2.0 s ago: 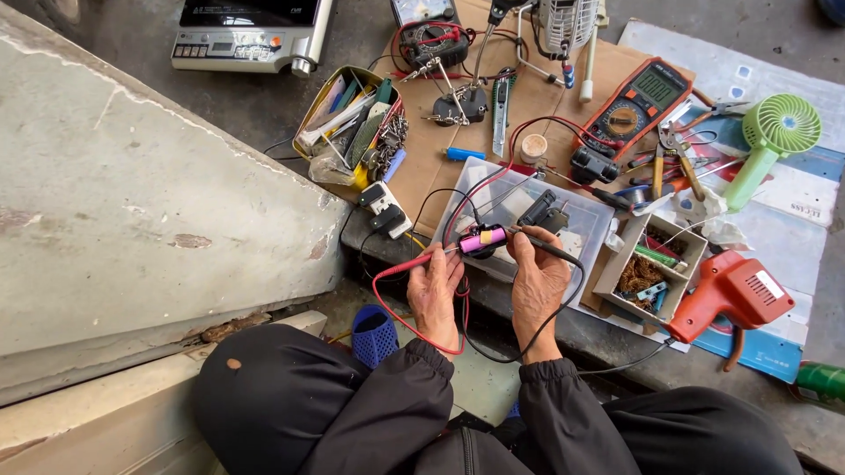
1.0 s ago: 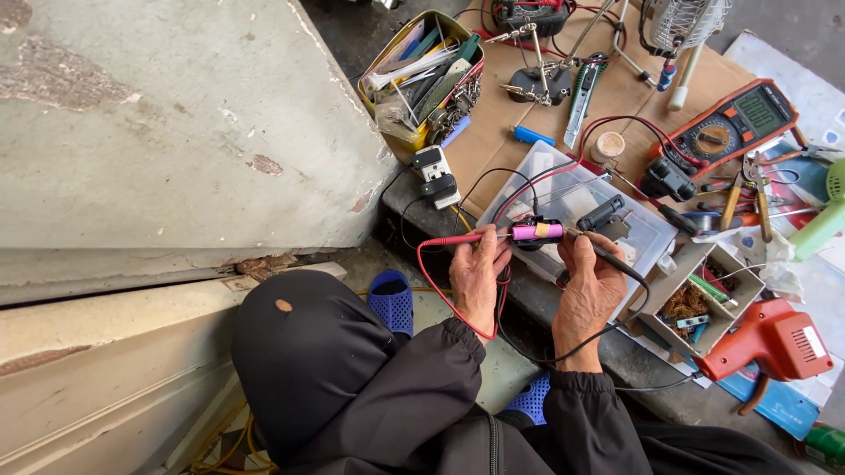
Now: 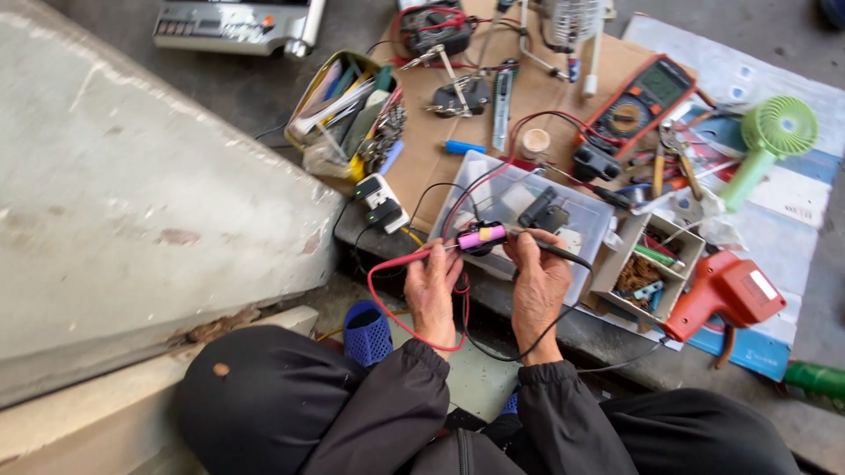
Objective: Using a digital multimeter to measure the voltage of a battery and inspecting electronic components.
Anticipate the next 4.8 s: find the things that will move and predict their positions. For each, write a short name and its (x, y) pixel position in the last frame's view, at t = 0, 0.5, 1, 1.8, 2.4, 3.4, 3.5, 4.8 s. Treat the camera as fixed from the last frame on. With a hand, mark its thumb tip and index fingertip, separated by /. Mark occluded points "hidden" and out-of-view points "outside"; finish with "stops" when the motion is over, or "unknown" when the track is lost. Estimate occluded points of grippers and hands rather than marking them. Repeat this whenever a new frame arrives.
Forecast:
red multimeter probe: (413, 256) (428, 254) (426, 256) (429, 256) stops

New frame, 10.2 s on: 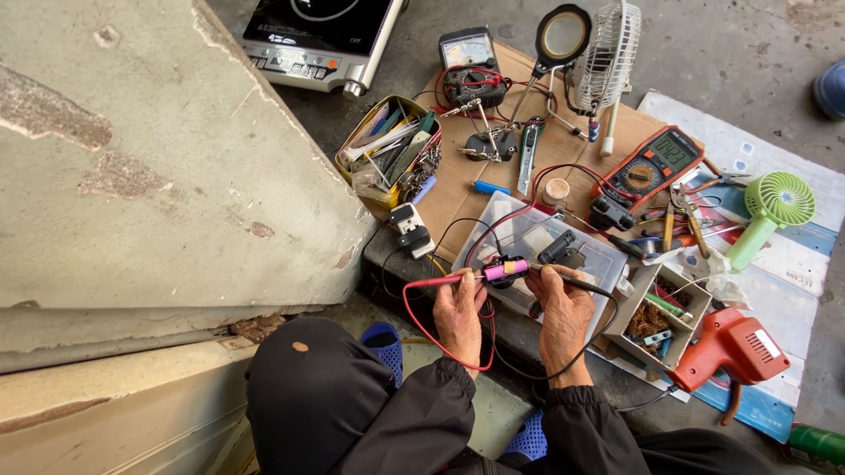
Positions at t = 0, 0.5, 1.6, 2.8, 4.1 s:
red multimeter probe: (444, 280) (444, 279) (445, 278) (446, 272) (484, 366)
left hand: (468, 275)/(468, 268) (468, 273)/(467, 266) (468, 271)/(468, 266) (467, 270)/(469, 265) (471, 363)/(485, 351)
right hand: (548, 269)/(549, 268) (546, 268)/(546, 266) (545, 266)/(544, 265) (548, 262)/(544, 261) (491, 383)/(489, 376)

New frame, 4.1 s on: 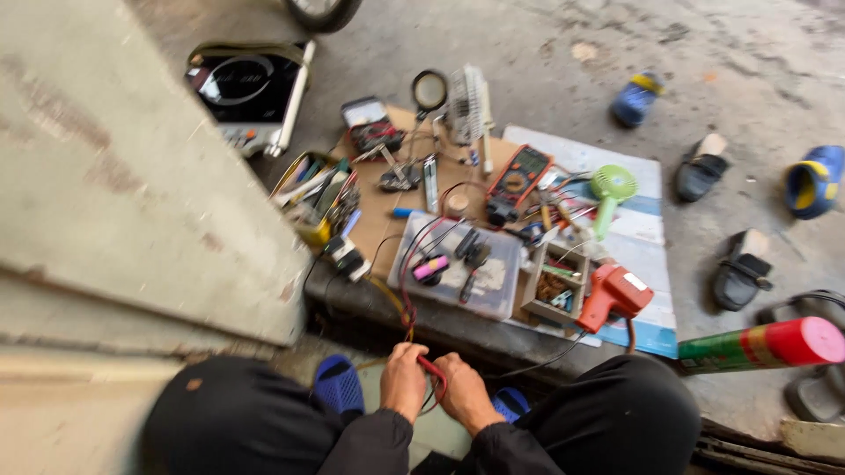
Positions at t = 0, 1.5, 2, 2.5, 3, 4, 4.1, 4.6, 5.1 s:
black headlamp body with pink battery: (430, 269) (417, 268) stops
left hand: (415, 367)/(426, 352) (410, 275)/(401, 279) (403, 270)/(403, 275) (388, 275)/(399, 271) (391, 275)/(399, 273) (398, 268)/(403, 273) (400, 269)/(403, 274) (399, 271)/(402, 276) (407, 271)/(404, 274)
right hand: (437, 379)/(434, 374) (437, 259)/(446, 254) (409, 252)/(418, 262) (417, 256)/(423, 262) (417, 257)/(421, 264) (415, 256)/(420, 262) (416, 257)/(421, 262) (410, 255)/(417, 261) (408, 254)/(416, 260)

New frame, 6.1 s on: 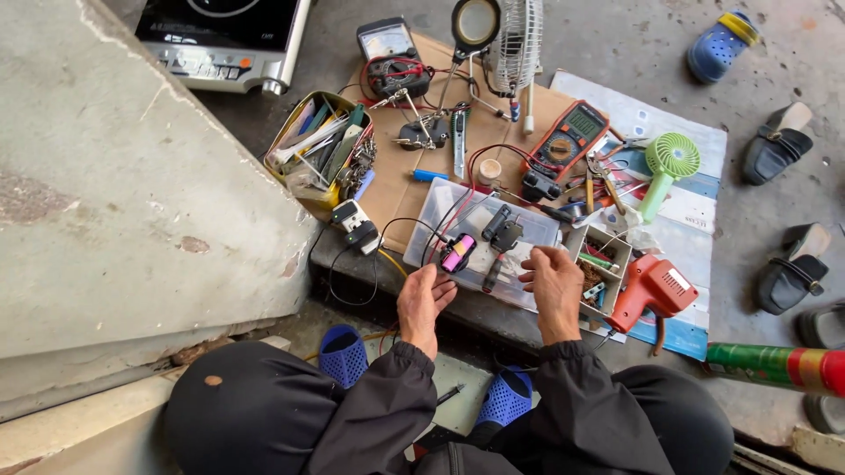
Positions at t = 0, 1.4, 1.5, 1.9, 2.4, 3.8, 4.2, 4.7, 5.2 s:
black headlamp body with pink battery: (457, 253) (472, 261) (470, 260) (474, 266) (476, 265) (472, 257) (471, 253) stops
black plastic battery cover with bracket: (502, 228) (485, 270) (483, 269) (476, 269) (477, 268) (472, 254) (470, 252) (465, 249) (466, 247)
left hand: (433, 266)/(436, 267) (466, 278)/(464, 261) (461, 276)/(462, 259) (456, 273)/(459, 259) (455, 273)/(461, 258) (468, 282)/(461, 253) (467, 277)/(461, 251) (463, 272)/(456, 246) (464, 271)/(458, 244)
right hand: (536, 250)/(535, 249) (509, 292)/(505, 299) (506, 290)/(503, 296) (503, 279)/(504, 270) (504, 281)/(503, 264) (494, 261)/(500, 245) (499, 257)/(498, 244) (509, 263)/(506, 250) (504, 262)/(499, 251)

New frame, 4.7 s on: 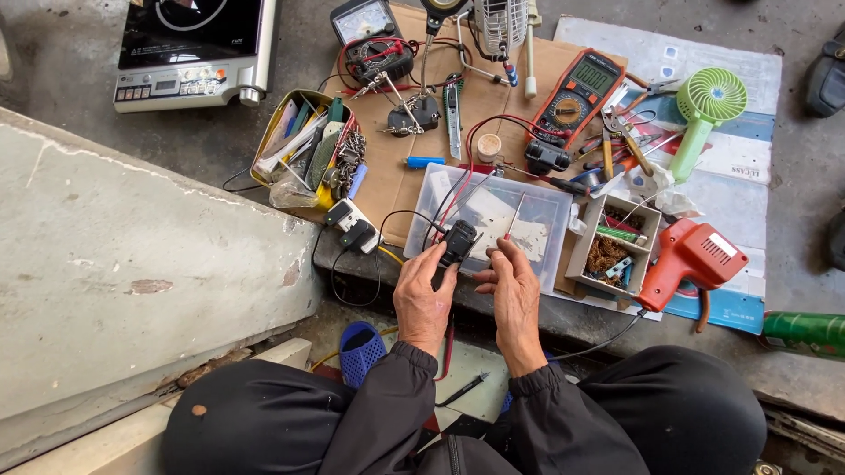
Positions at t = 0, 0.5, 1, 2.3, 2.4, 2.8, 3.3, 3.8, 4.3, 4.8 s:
black headlamp body with pink battery: (457, 244) (456, 242) (455, 244) (458, 258) (458, 264) (452, 285) (450, 300) (453, 308) (456, 309) (484, 286)
black plastic battery cover with bracket: (461, 240) (462, 237) (459, 240) (458, 254) (458, 260) (455, 285) (453, 300) (450, 301) (455, 303) (492, 281)
left hand: (456, 266)/(445, 240) (456, 265)/(446, 238) (456, 265)/(444, 234) (445, 265)/(439, 252) (447, 272)/(438, 258) (446, 301)/(431, 278) (441, 329)/(429, 301) (441, 317)/(433, 297) (443, 313)/(437, 296) (456, 272)/(455, 256)
right hand: (500, 253)/(500, 238) (495, 252)/(492, 240) (500, 237)/(492, 229) (476, 231)/(474, 226) (476, 238)/(472, 231) (483, 266)/(474, 251) (485, 281)/(474, 268) (459, 297)/(457, 273) (463, 297)/(466, 290) (510, 263)/(498, 279)

